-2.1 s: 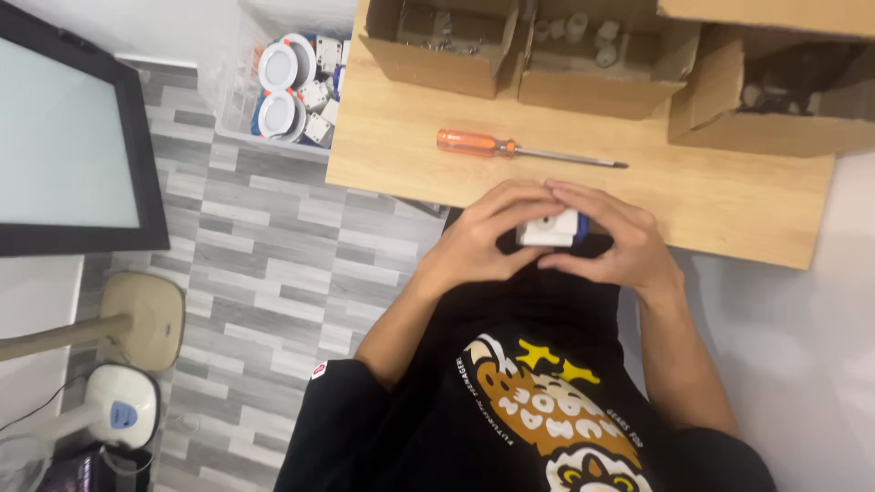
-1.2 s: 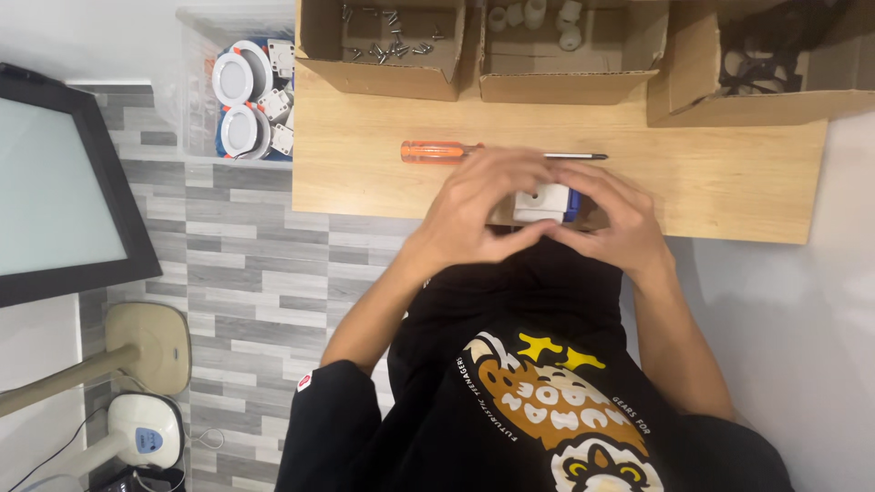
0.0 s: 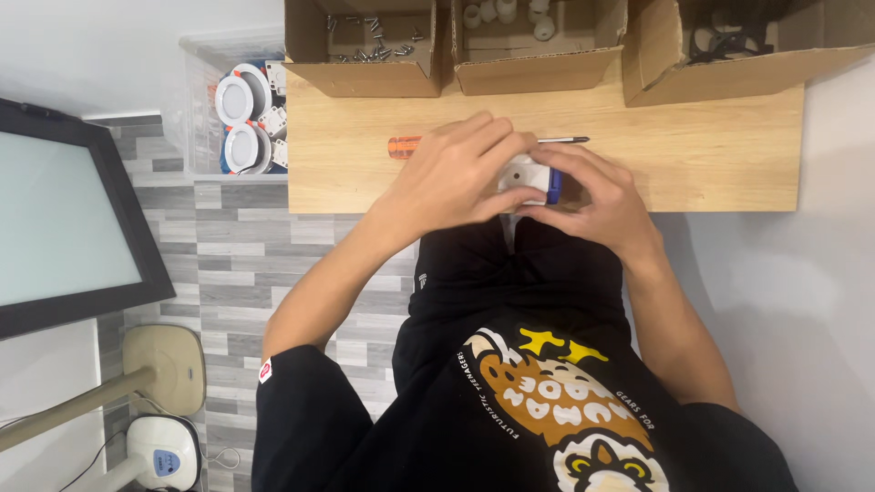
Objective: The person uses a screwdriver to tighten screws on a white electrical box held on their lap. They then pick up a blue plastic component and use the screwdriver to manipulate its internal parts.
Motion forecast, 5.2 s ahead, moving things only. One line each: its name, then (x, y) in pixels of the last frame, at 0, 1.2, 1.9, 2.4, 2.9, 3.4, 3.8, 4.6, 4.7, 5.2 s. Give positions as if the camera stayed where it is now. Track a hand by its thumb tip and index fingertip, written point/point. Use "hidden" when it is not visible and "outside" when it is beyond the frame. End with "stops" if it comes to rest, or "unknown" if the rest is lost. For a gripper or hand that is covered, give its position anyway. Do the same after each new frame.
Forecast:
orange-handled screwdriver: (407, 146) (407, 146) (407, 146) (407, 146) (407, 146) (480, 147) (409, 196) (663, 258) (693, 242) (672, 241)
small white plastic cap: (517, 174) (519, 152) (454, 3) (481, 2) (495, 28) (507, 50) stops
left hand: (541, 194)/(530, 151) (530, 174)/(528, 147) (429, 2)/outside (495, 18)/outside (496, 75)/(437, 69) (467, 158)/(469, 144) (421, 199)/(412, 177) (565, 245)/(554, 196) (563, 227)/(553, 169) (547, 207)/(551, 173)
right hand: (518, 206)/(533, 156) (518, 201)/(534, 153) (517, 208)/(537, 154) (519, 208)/(537, 157) (516, 210)/(537, 158) (543, 206)/(579, 135) (556, 276)/(573, 237) (723, 282)/(723, 263) (765, 266)/(764, 258) (759, 260)/(755, 253)

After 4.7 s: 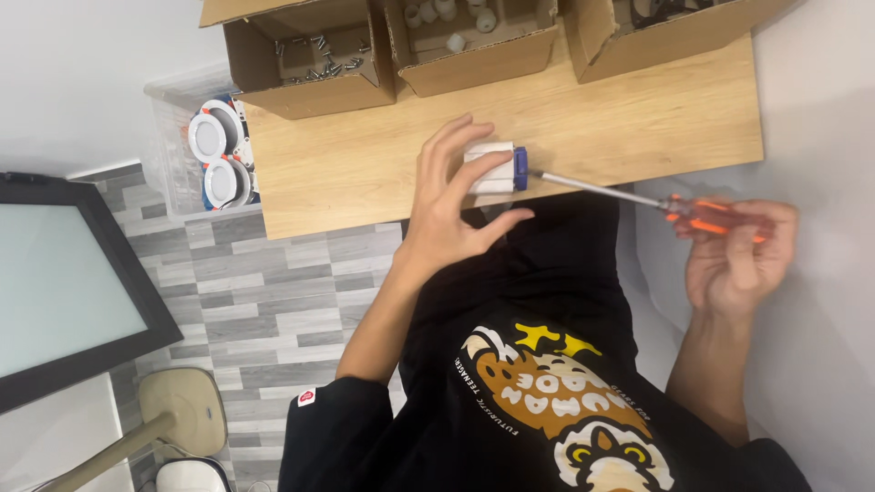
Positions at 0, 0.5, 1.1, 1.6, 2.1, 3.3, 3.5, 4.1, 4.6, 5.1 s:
white and blue plastic housing: (498, 168) (491, 172) (488, 175) (488, 175) (485, 177) (459, 145) stops
orange-handled screwdriver: (664, 206) (649, 209) (642, 216) (635, 215) (635, 222) (627, 189) stops
left hand: (532, 210)/(510, 154) (514, 193)/(512, 158) (510, 199)/(510, 168) (508, 198)/(508, 167) (508, 198)/(505, 168) (485, 162)/(479, 131) stops
right hand: (743, 219)/(741, 211) (736, 214)/(732, 208) (700, 216)/(697, 219) (680, 261)/(693, 220) (682, 239)/(692, 232) (686, 173)/(673, 170) (684, 191)/(694, 180) (681, 189)/(689, 180) (686, 173)/(675, 176) (654, 230)/(682, 168)

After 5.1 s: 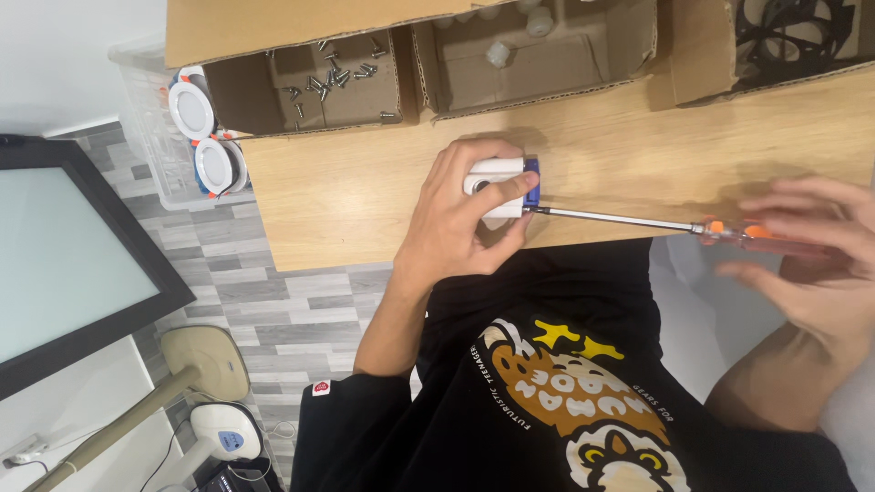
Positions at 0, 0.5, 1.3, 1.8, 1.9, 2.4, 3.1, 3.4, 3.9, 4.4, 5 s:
white and blue plastic housing: (503, 187) (502, 188) (504, 188) (501, 190) (503, 189) (502, 197) (506, 199) stops
orange-handled screwdriver: (694, 228) (697, 226) (689, 231) (711, 230) (716, 234) (739, 214) (736, 227) (721, 223) (700, 222) (688, 224) (688, 229)
small metal screw: (528, 209) (528, 209) (528, 209) (533, 208) (540, 212) (368, 96) hidden hidden hidden hidden hidden
left hand: (528, 208)/(534, 180) (522, 211)/(531, 181) (523, 209)/(533, 182) (540, 206)/(532, 184) (545, 215)/(538, 206) (372, 107)/(344, 122) (549, 222)/(520, 174) (553, 243)/(523, 204) (548, 234)/(532, 199) (558, 245)/(534, 185) (558, 240)/(537, 183)
right hand: (718, 276)/(770, 219) (758, 242)/(770, 233) (770, 218)/(743, 219) (777, 254)/(792, 243) (783, 258)/(798, 245) (789, 242)/(793, 228) (857, 246)/(847, 216) (825, 239)/(831, 216) (794, 231)/(810, 215) (747, 242)/(771, 221) (758, 226)/(759, 220)

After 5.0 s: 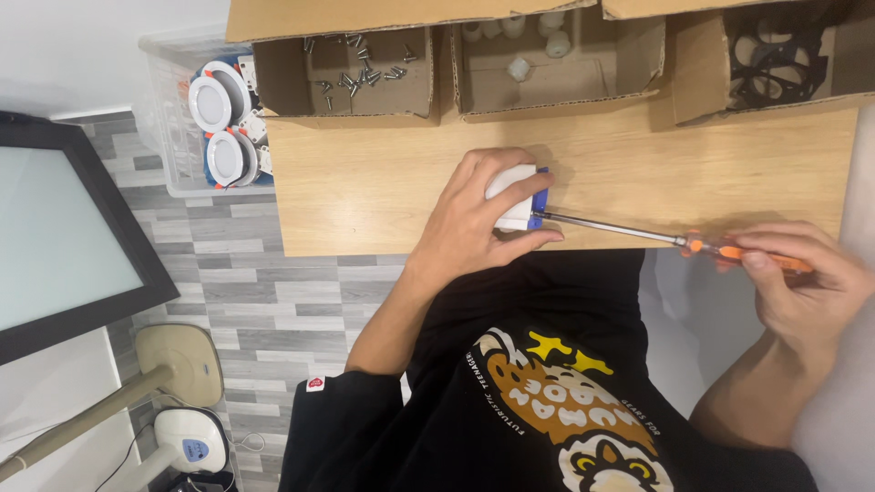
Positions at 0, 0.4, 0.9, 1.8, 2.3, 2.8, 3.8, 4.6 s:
orange-handled screwdriver: (680, 242) (678, 240) (684, 238) (684, 246) (679, 244) (678, 247) (686, 241) (698, 232)
left hand: (564, 235)/(549, 179) (565, 244)/(550, 180) (512, 223)/(547, 182) (522, 220)/(548, 182) (520, 217)/(545, 181) (525, 218)/(546, 180) (531, 212)/(544, 182) (534, 214)/(552, 184)
right hand: (744, 242)/(744, 236) (769, 225)/(739, 230) (720, 268)/(757, 230) (740, 260)/(756, 245) (733, 248)/(740, 235) (745, 243)/(739, 236) (746, 250)/(754, 242) (757, 248)/(777, 245)

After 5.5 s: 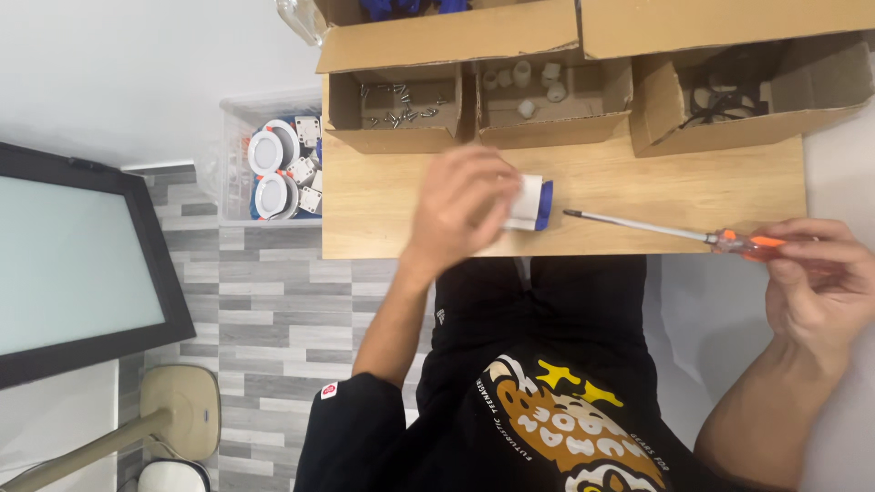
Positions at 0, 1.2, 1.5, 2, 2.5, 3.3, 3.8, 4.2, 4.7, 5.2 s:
white and blue plastic housing: (528, 202) (531, 200) (535, 191) stops
orange-handled screwdriver: (710, 239) (696, 230) (694, 231) (679, 231) stops
left hand: (511, 192)/(514, 191) (556, 226)/(542, 179) (551, 213)/(545, 191) (553, 209)/(556, 190) stops
right hand: (779, 260)/(792, 253) (786, 251)/(792, 238) (782, 253)/(785, 241) (766, 247)/(766, 236) (722, 256)/(737, 240) (723, 266)/(740, 244) (726, 242)/(732, 229) (740, 224)/(719, 241) (718, 263)/(737, 226) (717, 260)/(738, 246)

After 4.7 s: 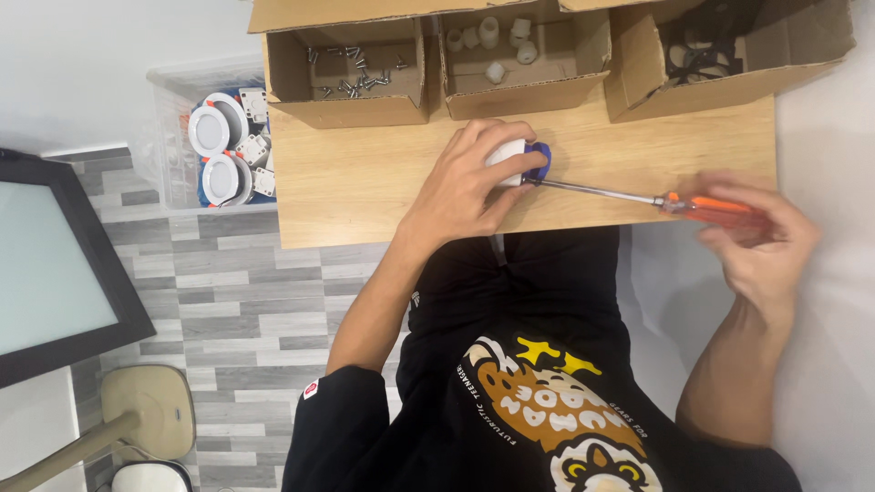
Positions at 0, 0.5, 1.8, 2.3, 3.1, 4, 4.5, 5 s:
orange-handled screwdriver: (656, 201) (657, 201) (658, 197) (658, 197) (661, 200) (662, 194) (668, 199) (695, 199)
left hand: (526, 181)/(542, 165) (525, 181)/(541, 163) (524, 178)/(538, 163) (521, 178)/(539, 164) (521, 179)/(537, 165) (523, 177)/(538, 166) (527, 175)/(531, 164) (478, 140)/(480, 134)
right hand: (700, 230)/(718, 191) (697, 226)/(719, 211) (712, 207)/(728, 193) (721, 192)/(721, 190) (710, 222)/(736, 205) (744, 181)/(720, 196) (715, 220)/(732, 218) (751, 225)/(770, 216)

